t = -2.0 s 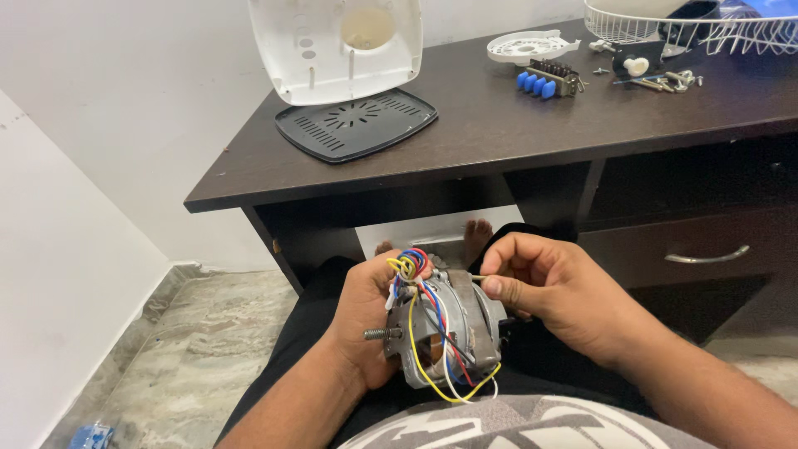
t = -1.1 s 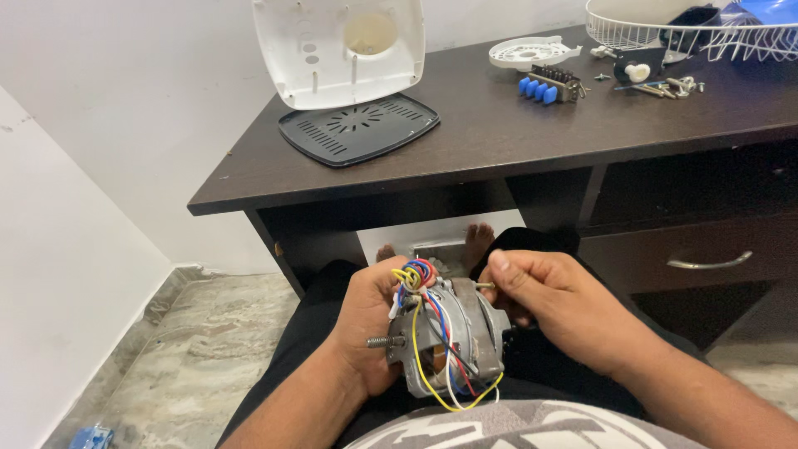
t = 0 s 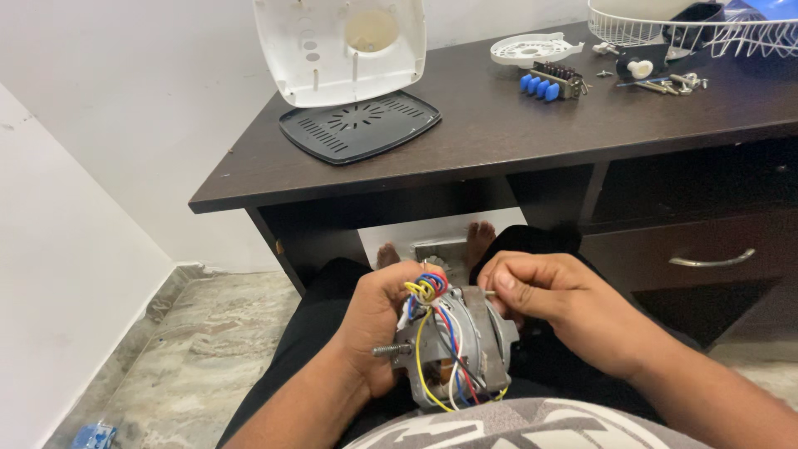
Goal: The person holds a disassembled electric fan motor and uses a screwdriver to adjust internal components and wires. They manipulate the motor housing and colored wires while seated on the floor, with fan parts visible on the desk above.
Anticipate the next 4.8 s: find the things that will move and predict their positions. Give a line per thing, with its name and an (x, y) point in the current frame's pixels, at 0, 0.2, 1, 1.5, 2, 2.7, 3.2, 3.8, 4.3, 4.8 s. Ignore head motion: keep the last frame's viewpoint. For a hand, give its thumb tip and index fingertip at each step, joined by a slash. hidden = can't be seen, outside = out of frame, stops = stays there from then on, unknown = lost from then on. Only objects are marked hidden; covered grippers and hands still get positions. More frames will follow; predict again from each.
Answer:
metal fan motor with colored wires: (456, 345) (461, 350) (465, 353) (465, 360) stops
long metal bolt: (489, 293) (493, 296) (500, 304) (497, 310) (499, 313) stops
left hand: (428, 270)/(442, 284) (430, 271)/(448, 288) (432, 293)/(443, 289) (439, 298)/(454, 294) (440, 297)/(458, 296) (440, 297)/(455, 296) (441, 301)/(456, 299) (443, 300)/(456, 298) (440, 296)/(454, 299) (448, 285)/(462, 298)
right hand: (495, 279)/(495, 309) (503, 270)/(491, 298) (504, 312)/(504, 304) (508, 306)/(506, 325) (511, 319)/(514, 326) (514, 313)/(513, 326) (510, 327)/(508, 325) (512, 321)/(512, 317) (506, 329)/(508, 320) (511, 322)/(512, 319)

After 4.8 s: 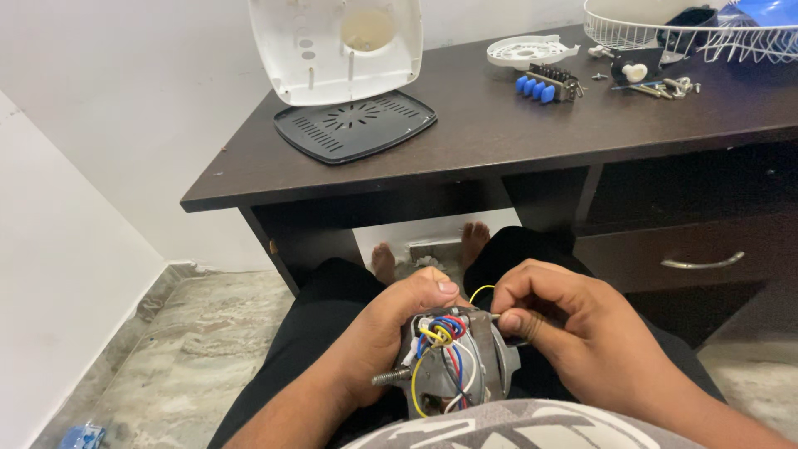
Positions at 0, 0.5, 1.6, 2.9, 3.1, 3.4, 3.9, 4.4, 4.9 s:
right hand: (503, 322)/(504, 319) (505, 311)/(499, 322) (499, 326)/(503, 315) (497, 298)/(499, 331) (515, 282)/(501, 319) (517, 310)/(507, 311) (502, 316)/(499, 332) stops

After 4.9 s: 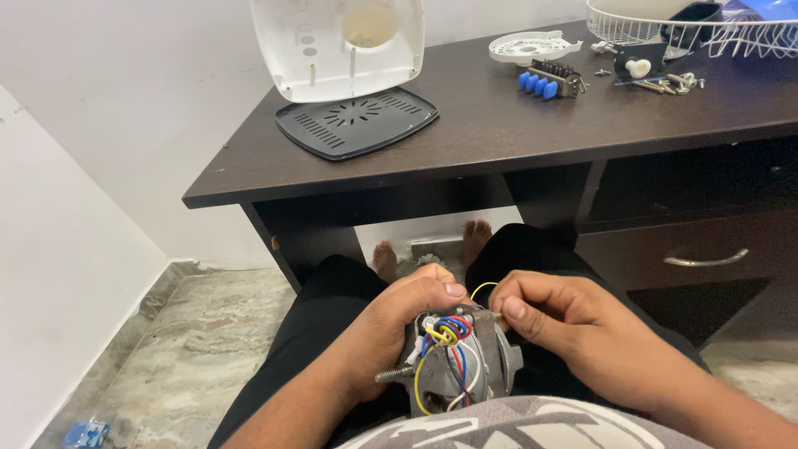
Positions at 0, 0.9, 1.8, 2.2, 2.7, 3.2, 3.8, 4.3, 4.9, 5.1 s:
right hand: (503, 310)/(502, 332) (505, 304)/(508, 332) (508, 315)/(505, 324) (503, 289)/(505, 331) (501, 300)/(497, 324) (501, 294)/(502, 328) (502, 295)/(505, 329) (500, 308)/(498, 327) (503, 314)/(502, 326) (501, 295)/(501, 316)

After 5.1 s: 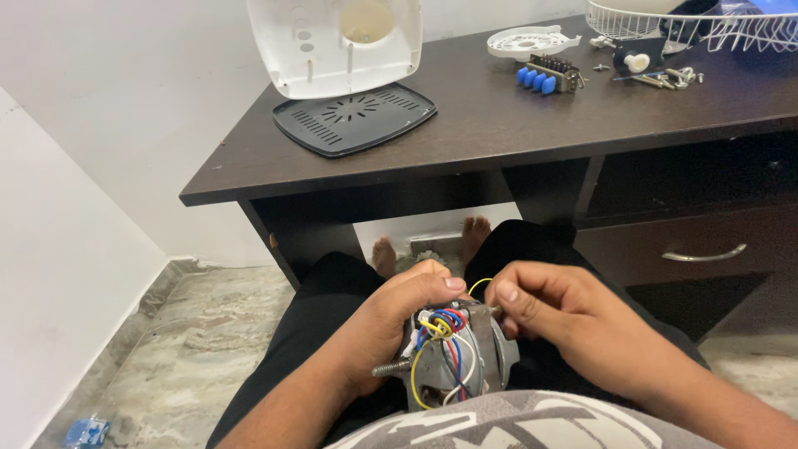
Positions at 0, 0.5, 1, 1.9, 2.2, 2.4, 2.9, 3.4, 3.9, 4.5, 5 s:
left hand: (449, 279)/(457, 298) (449, 278)/(458, 298) (450, 278)/(458, 297) (451, 276)/(454, 299) (449, 276)/(451, 297) (448, 277)/(450, 297) (448, 276)/(448, 296) (445, 274)/(455, 298) (445, 282)/(441, 289) (443, 283)/(443, 288) (439, 285)/(422, 274)
right hand: (499, 291)/(499, 312) (503, 313)/(496, 311) (504, 298)/(496, 313) (497, 311)/(498, 321) (489, 300)/(499, 326) (496, 303)/(501, 330) (492, 313)/(501, 316) (500, 293)/(506, 326) (495, 295)/(499, 329) (489, 312)/(493, 330) (573, 314)/(571, 282)

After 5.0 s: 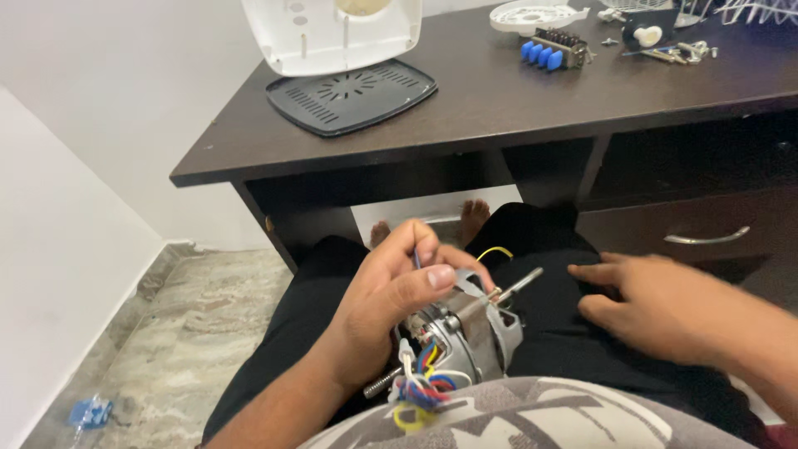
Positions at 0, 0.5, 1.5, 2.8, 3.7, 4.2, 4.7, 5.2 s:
metal fan motor with colored wires: (464, 337) (476, 346) (430, 265) (449, 279) (443, 279) (441, 280) (427, 270) (414, 273)
small blue screwdriver: (418, 262) (461, 279) hidden (575, 212) (505, 259) (502, 261) (483, 289) (462, 308)
left hand: (441, 272)/(422, 261) (474, 302)/(489, 276) (496, 307)/(455, 175) (436, 236)/(473, 259) (435, 247)/(455, 262) (433, 249)/(451, 268) (430, 242)/(418, 244) (423, 250)/(420, 248)
right hand: (575, 302)/(573, 269) (485, 292)/(457, 280) (513, 252)/(497, 315) (529, 237)/(530, 199) (514, 248)/(501, 236) (516, 254)/(504, 257) (512, 293)/(504, 269) (508, 339)/(478, 307)

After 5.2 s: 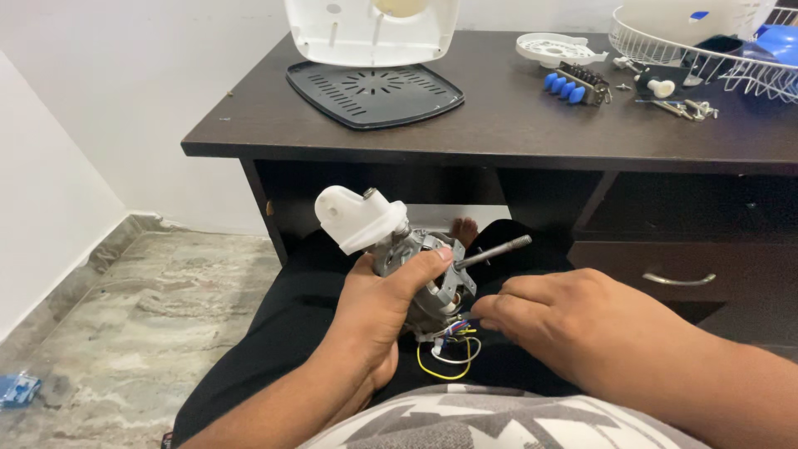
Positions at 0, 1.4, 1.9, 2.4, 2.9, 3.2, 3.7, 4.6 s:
metal fan motor with colored wires: (424, 277) (424, 266) (587, 62) (557, 61) (539, 63) (544, 74) (530, 66) (536, 57)
small blue screwdriver: (468, 317) (516, 261) hidden hidden hidden hidden (600, 84) (607, 86)
left hand: (440, 255)/(429, 252) (400, 218)/(442, 250) outside/(580, 72) outside/(535, 64) (497, 27)/(494, 45) (572, 38)/(545, 68) (552, 23)/(555, 32) (558, 26)/(556, 18)
right hand: (512, 352)/(484, 317) (539, 279)/(517, 273) (549, 125)/(638, 30) (544, 94)/(581, 45) (531, 108)/(589, 52) (527, 117)/(583, 65) (588, 87)/(596, 57) (588, 85)/(580, 83)

